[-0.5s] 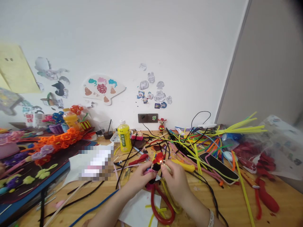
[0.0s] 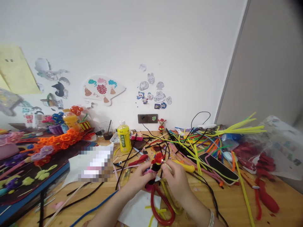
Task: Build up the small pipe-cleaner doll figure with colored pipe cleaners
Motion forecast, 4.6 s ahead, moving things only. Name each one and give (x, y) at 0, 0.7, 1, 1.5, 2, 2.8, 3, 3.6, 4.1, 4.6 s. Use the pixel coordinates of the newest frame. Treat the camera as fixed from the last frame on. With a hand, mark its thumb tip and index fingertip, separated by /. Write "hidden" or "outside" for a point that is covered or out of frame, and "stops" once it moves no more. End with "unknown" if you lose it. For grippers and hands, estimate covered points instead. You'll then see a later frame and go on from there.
pink and black pipe-cleaner doll with red headdress: (154, 169) (153, 170) (153, 170) (153, 169) (155, 167) (155, 167) (155, 167) (150, 161) (151, 159) (153, 160)
small cream lighter: (167, 166) (168, 165) (168, 164) (167, 167) (164, 171) (163, 172) (163, 172) (174, 161) (172, 164) (173, 163)
left hand: (156, 174)/(159, 171) (155, 172)/(155, 173) (154, 174)/(155, 172) (155, 173)/(157, 171) (156, 173)/(158, 172) (156, 173)/(158, 173) (156, 174)/(157, 174) (151, 166)/(153, 162) (147, 165)/(148, 158) (148, 165)/(150, 158)
right hand: (163, 165)/(165, 175) (165, 163)/(166, 173) (165, 163)/(166, 172) (163, 165)/(167, 175) (159, 169)/(161, 177) (158, 170)/(161, 178) (158, 170)/(161, 179) (169, 158)/(170, 167) (164, 162)/(164, 167) (164, 160)/(163, 162)

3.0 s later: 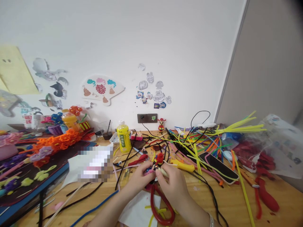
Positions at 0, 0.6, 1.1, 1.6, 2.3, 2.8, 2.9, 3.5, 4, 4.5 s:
pink and black pipe-cleaner doll with red headdress: (154, 167) (150, 161) (151, 159) (153, 160) (156, 164) (160, 166) (156, 161) (157, 157) stops
small cream lighter: (163, 172) (173, 160) (172, 164) (172, 163) (175, 157) (177, 155) (179, 155) (172, 159) stops
left hand: (155, 173)/(157, 174) (151, 166)/(152, 162) (146, 165)/(148, 158) (147, 165)/(149, 158) (155, 177)/(151, 153) (157, 177)/(159, 169) (155, 170)/(156, 165) (155, 166)/(156, 159) stops
right hand: (157, 170)/(161, 179) (168, 158)/(170, 167) (163, 161)/(164, 167) (163, 159)/(163, 162) (166, 157)/(169, 162) (170, 154)/(170, 155) (173, 154)/(171, 152) (170, 157)/(170, 165) stops

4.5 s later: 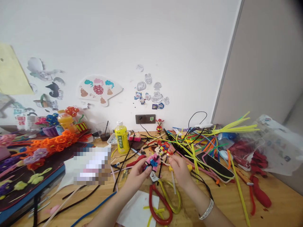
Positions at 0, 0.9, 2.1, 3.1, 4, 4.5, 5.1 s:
pink and black pipe-cleaner doll with red headdress: (156, 158) (156, 158) (154, 159) (155, 159) (155, 159) (155, 159) (150, 153)
small cream lighter: (171, 159) (170, 160) (168, 159) (164, 162) (166, 163) (169, 161) (171, 162)
left hand: (154, 166)/(154, 159) (154, 166)/(154, 162) (145, 165)/(150, 156) (145, 167)/(150, 158) (145, 167)/(151, 157) (145, 167)/(151, 157) (147, 159)/(147, 157)
right hand: (169, 158)/(170, 166) (169, 159)/(167, 166) (168, 160)/(172, 168) (164, 162)/(166, 172) (165, 162)/(167, 171) (167, 160)/(166, 167) (168, 160)/(171, 169)

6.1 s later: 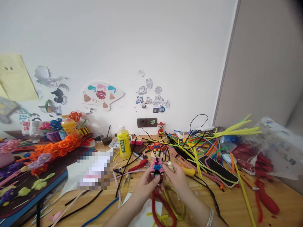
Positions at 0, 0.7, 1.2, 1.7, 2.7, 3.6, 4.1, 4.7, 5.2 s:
pink and black pipe-cleaner doll with red headdress: (157, 163) (152, 162) (152, 162) (152, 162) (152, 163) (157, 163) (151, 159) (156, 162) (154, 166)
small cream lighter: (170, 166) (161, 172) (162, 172) (162, 172) (163, 173) (171, 167) (167, 169) (170, 167) (170, 168)
left hand: (162, 175)/(162, 167) (160, 173)/(155, 164) (159, 173)/(155, 164) (160, 173)/(155, 164) (160, 173)/(156, 164) (163, 177)/(159, 165) (160, 173)/(156, 164) (164, 180)/(161, 164) (153, 167)/(157, 164)
right hand: (162, 164)/(162, 170) (163, 172)/(166, 182) (162, 172)/(167, 183) (162, 172)/(166, 182) (160, 173)/(160, 184) (162, 166)/(165, 172) (166, 165)/(167, 175) (162, 167)/(162, 170) (161, 167)/(160, 168)

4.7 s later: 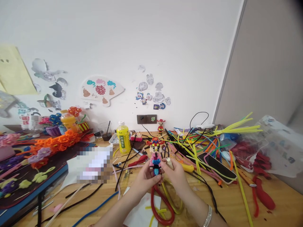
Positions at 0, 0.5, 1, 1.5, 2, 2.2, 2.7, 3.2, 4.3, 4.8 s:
pink and black pipe-cleaner doll with red headdress: (156, 158) (154, 161) (150, 163) (145, 157) (147, 159) (147, 159) (147, 159) (147, 159) (142, 156) (145, 160)
small cream lighter: (169, 163) (169, 164) (170, 160) (164, 164) (163, 166) (162, 165) (161, 165) (162, 165) (169, 166) (164, 170)
left hand: (163, 176)/(160, 160) (152, 162)/(156, 160) (150, 161)/(152, 161) (146, 160)/(144, 160) (149, 160)/(146, 153) (148, 161)/(145, 152) (148, 160)/(144, 151) (148, 161)/(146, 151) (141, 155)/(141, 153) (143, 154)/(147, 156)
right hand: (161, 162)/(161, 166) (160, 163)/(159, 164) (165, 158)/(163, 165) (163, 164)/(166, 175) (162, 167)/(166, 176) (162, 167)/(166, 176) (160, 167)/(165, 175) (160, 166)/(165, 176) (167, 156)/(168, 169) (155, 172)/(157, 164)

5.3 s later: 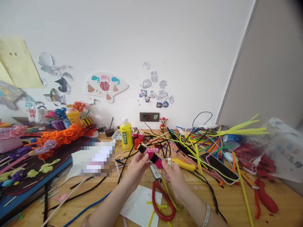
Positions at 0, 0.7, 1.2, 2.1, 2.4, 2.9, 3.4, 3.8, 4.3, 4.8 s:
pink and black pipe-cleaner doll with red headdress: (149, 153) (150, 159) (153, 159) (151, 159) (153, 160) (151, 160) (150, 159) (151, 161) (155, 163) (154, 161)
small cream lighter: (169, 162) (163, 171) (164, 169) (166, 167) (164, 171) (163, 171) (170, 160) (169, 160) (170, 162) (162, 167)
left hand: (148, 154)/(151, 151) (153, 156)/(151, 155) (156, 158)/(155, 156) (153, 158)/(144, 143) (154, 159)/(145, 144) (154, 159)/(144, 144) (149, 155)/(141, 146) (142, 150)/(143, 160) (151, 157)/(153, 162) (143, 161)/(145, 162)
right hand: (163, 160)/(165, 169) (155, 173)/(157, 171) (157, 169)/(155, 166) (160, 166)/(160, 171) (160, 170)/(163, 177) (160, 171)/(163, 178) (169, 155)/(172, 166) (168, 155)/(171, 166) (161, 160)/(164, 166) (160, 171)/(160, 165)

